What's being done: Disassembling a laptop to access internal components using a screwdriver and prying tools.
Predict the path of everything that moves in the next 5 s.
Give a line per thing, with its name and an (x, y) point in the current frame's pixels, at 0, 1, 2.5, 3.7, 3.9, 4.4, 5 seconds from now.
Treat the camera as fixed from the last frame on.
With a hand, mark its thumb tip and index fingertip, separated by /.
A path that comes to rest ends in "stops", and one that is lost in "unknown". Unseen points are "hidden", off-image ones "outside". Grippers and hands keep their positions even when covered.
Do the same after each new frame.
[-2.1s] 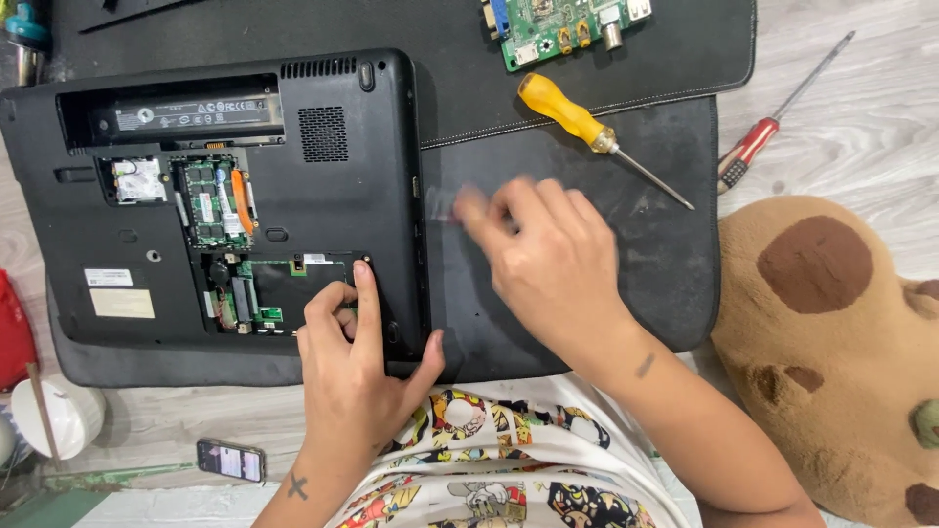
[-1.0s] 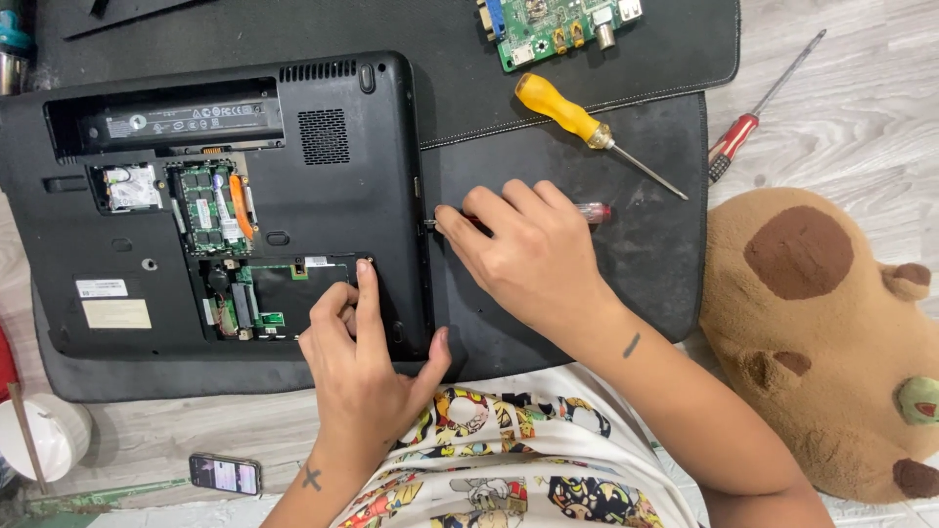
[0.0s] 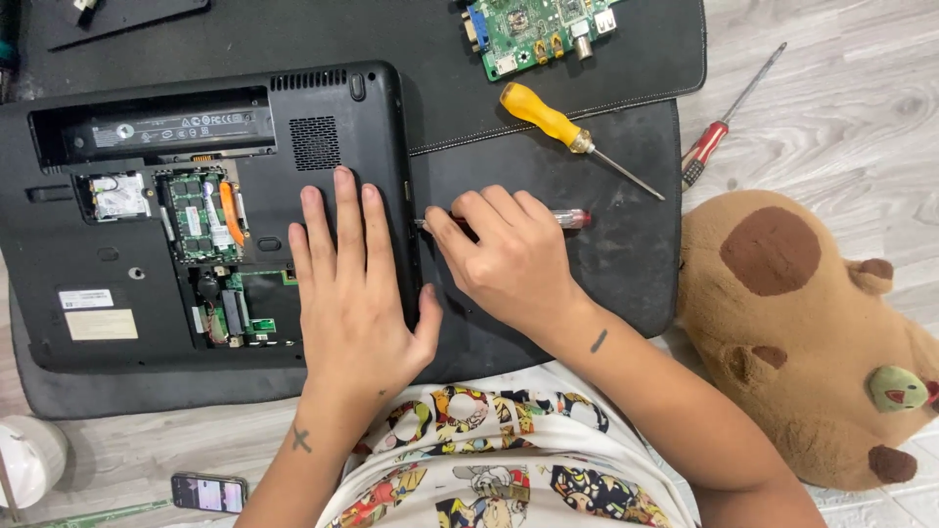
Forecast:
black laptop: (210, 220) (213, 224) (210, 224) (191, 239) (190, 239) (172, 243) (180, 247)
red tester screwdriver with clear handle: (509, 221) (508, 194) (515, 209) (512, 210) (512, 209) (506, 196) (502, 179)
right hand: (436, 218)/(437, 209) (438, 198)/(436, 185) (448, 203)/(443, 197) (447, 215)/(437, 208) (445, 213)/(439, 206) (436, 208)/(428, 198) (433, 177)/(426, 163)

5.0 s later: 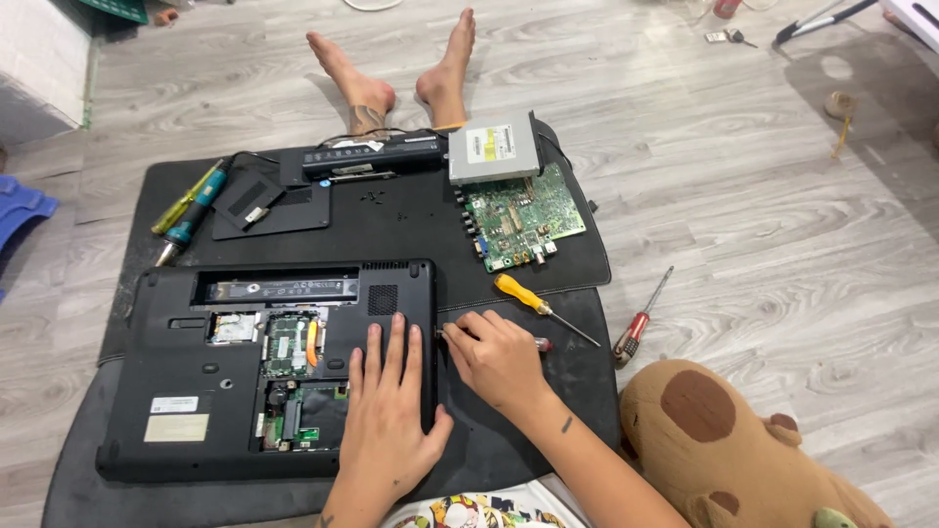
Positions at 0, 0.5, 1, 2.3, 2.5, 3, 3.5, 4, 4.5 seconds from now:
black laptop: (279, 367) (279, 366) (281, 367) (292, 357) (292, 359) (289, 363) (288, 362) (298, 351) (312, 346)
red tester screwdriver with clear handle: (496, 339) (499, 336) (503, 325) (509, 316) (508, 312) (506, 291) (497, 285) (482, 274) (525, 395)
left hand: (439, 413)/(410, 332) (441, 415)/(413, 333) (443, 416)/(415, 334) (441, 431)/(426, 347) (440, 431)/(423, 350) (444, 431)/(425, 350) (442, 430)/(427, 355) (430, 481)/(426, 393) (437, 475)/(425, 407)
right hand: (451, 336)/(448, 326) (449, 334)/(450, 331) (451, 324)/(451, 319) (453, 304)/(457, 299) (453, 298)/(457, 296) (454, 282)/(452, 279) (463, 280)/(447, 275) (455, 265)/(452, 262) (493, 390)/(490, 377)

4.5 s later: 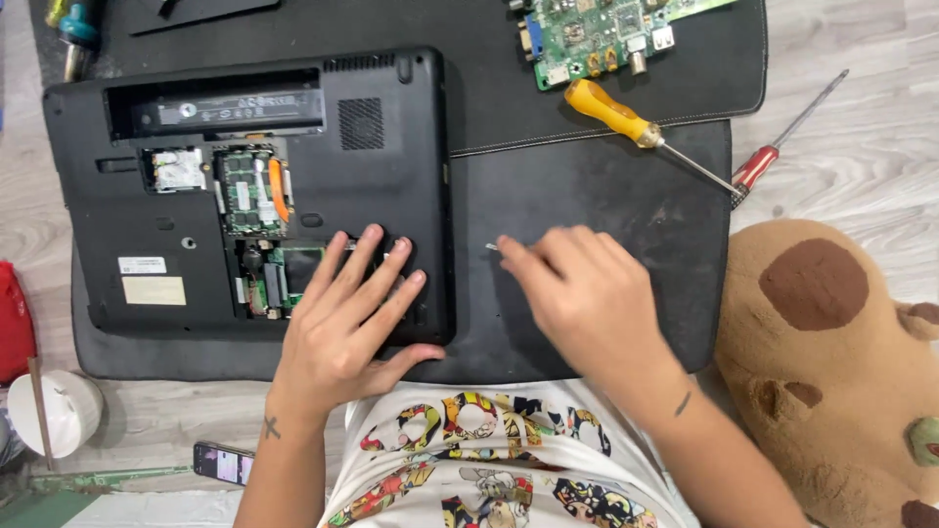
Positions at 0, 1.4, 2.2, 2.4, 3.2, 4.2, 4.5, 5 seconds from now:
black laptop: (257, 202) (249, 201) (246, 205) (238, 205) (237, 208) (240, 209) (239, 211) (230, 221)
red tester screwdriver with clear handle: (558, 267) (539, 197) (535, 183) (533, 184) (535, 192) (538, 201) (544, 219) (552, 268)
yellow-handled screwdriver: (648, 135) (648, 135) (633, 221) (618, 193) stops
left hand: (445, 347)/(424, 276) (438, 300)/(411, 240) stops
right hand: (513, 258)/(509, 243) (472, 207)/(457, 200) (463, 203)/(462, 202) (464, 211)/(463, 208) (467, 208)/(459, 205) (469, 222)/(461, 219) (478, 243)/(467, 241) (489, 281)/(471, 273)

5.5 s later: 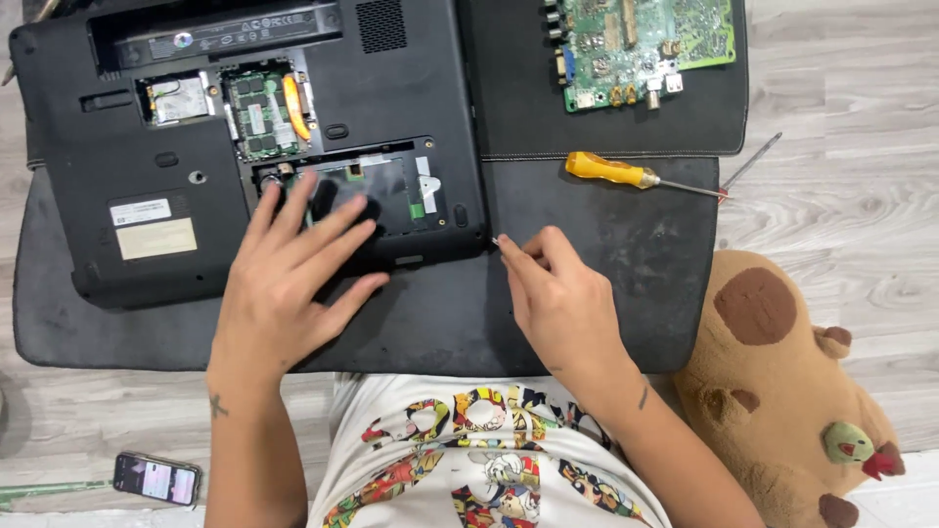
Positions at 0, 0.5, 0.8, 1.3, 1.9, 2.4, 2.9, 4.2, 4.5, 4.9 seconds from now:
black laptop: (264, 132) (232, 143) (235, 147) (237, 145) (238, 147) (238, 145) (240, 145) (233, 144) (226, 144) (217, 143)
red tester screwdriver with clear handle: (543, 286) (535, 286) (534, 295) (535, 294) (531, 294) (527, 285) (491, 291) (489, 285) (461, 288) (434, 291)
left hand: (381, 274)/(370, 223) (372, 255)/(363, 227) (381, 251)/(371, 223) (381, 246)/(373, 221) (369, 253)/(373, 224) (354, 258)/(376, 234) (356, 257)/(376, 237) (350, 263)/(370, 241) (331, 276)/(349, 218) (315, 285)/(333, 209)
right hand: (513, 258)/(503, 241) (501, 267)/(488, 250) (498, 262)/(487, 245) (501, 262)/(490, 244) (493, 258)/(483, 247) (486, 257)/(482, 252) (451, 279)/(446, 278) (441, 263)/(436, 262) (411, 270)/(409, 270) (381, 273)/(383, 273)

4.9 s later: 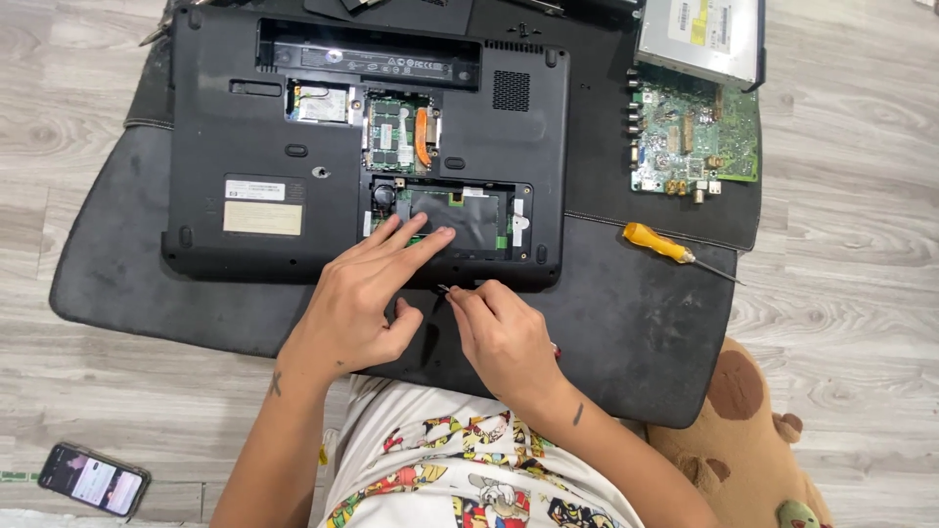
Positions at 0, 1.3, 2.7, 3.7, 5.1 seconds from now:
red tester screwdriver with clear handle: (499, 320) (448, 310) (434, 310) (449, 314) (382, 301)
left hand: (397, 291)/(450, 227) (192, 213)/(165, 157) (192, 223)/(170, 165) (190, 223)/(175, 165) (180, 223)/(173, 164)
right hand: (453, 293)/(455, 294) (395, 287)/(396, 290) (435, 320)/(423, 295) (457, 323)/(442, 301) (393, 309)/(369, 292)

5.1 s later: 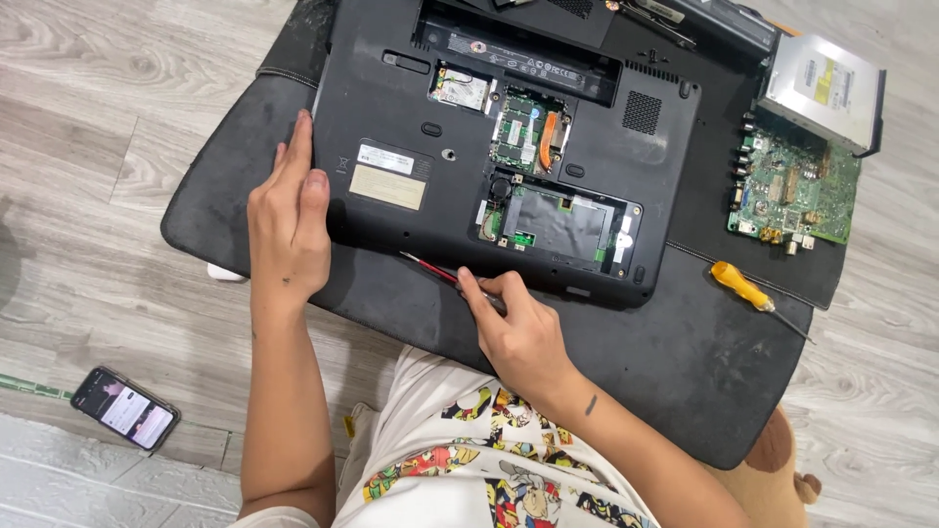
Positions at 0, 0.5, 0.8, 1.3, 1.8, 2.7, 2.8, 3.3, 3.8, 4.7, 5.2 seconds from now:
black laptop: (499, 147) (497, 145) (494, 146) (487, 151) (498, 146) (501, 145) (501, 148) (498, 148) (491, 152) (473, 165) (469, 158)
red tester screwdriver with clear handle: (465, 285) (434, 275) (408, 267) (366, 258) (484, 318) (497, 313) stops
left hand: (317, 171)/(309, 115) (301, 173)/(307, 113) (278, 172)/(309, 110) (199, 161)/(291, 89) (326, 171)/(304, 142) (333, 151)/(303, 164) (335, 160)/(309, 173) (320, 230)/(305, 174) (341, 249)/(305, 199) (331, 283)/(293, 208) (328, 272)/(289, 226)
right hand: (479, 294)/(459, 273) (450, 287)/(425, 263) (416, 279)/(396, 255) (374, 265)/(352, 241) (493, 326)/(477, 303) (635, 248)/(640, 244) (607, 267)/(623, 260) (561, 294)/(574, 249) (563, 285)/(577, 255) (345, 316)/(241, 211) (271, 261)/(292, 203)

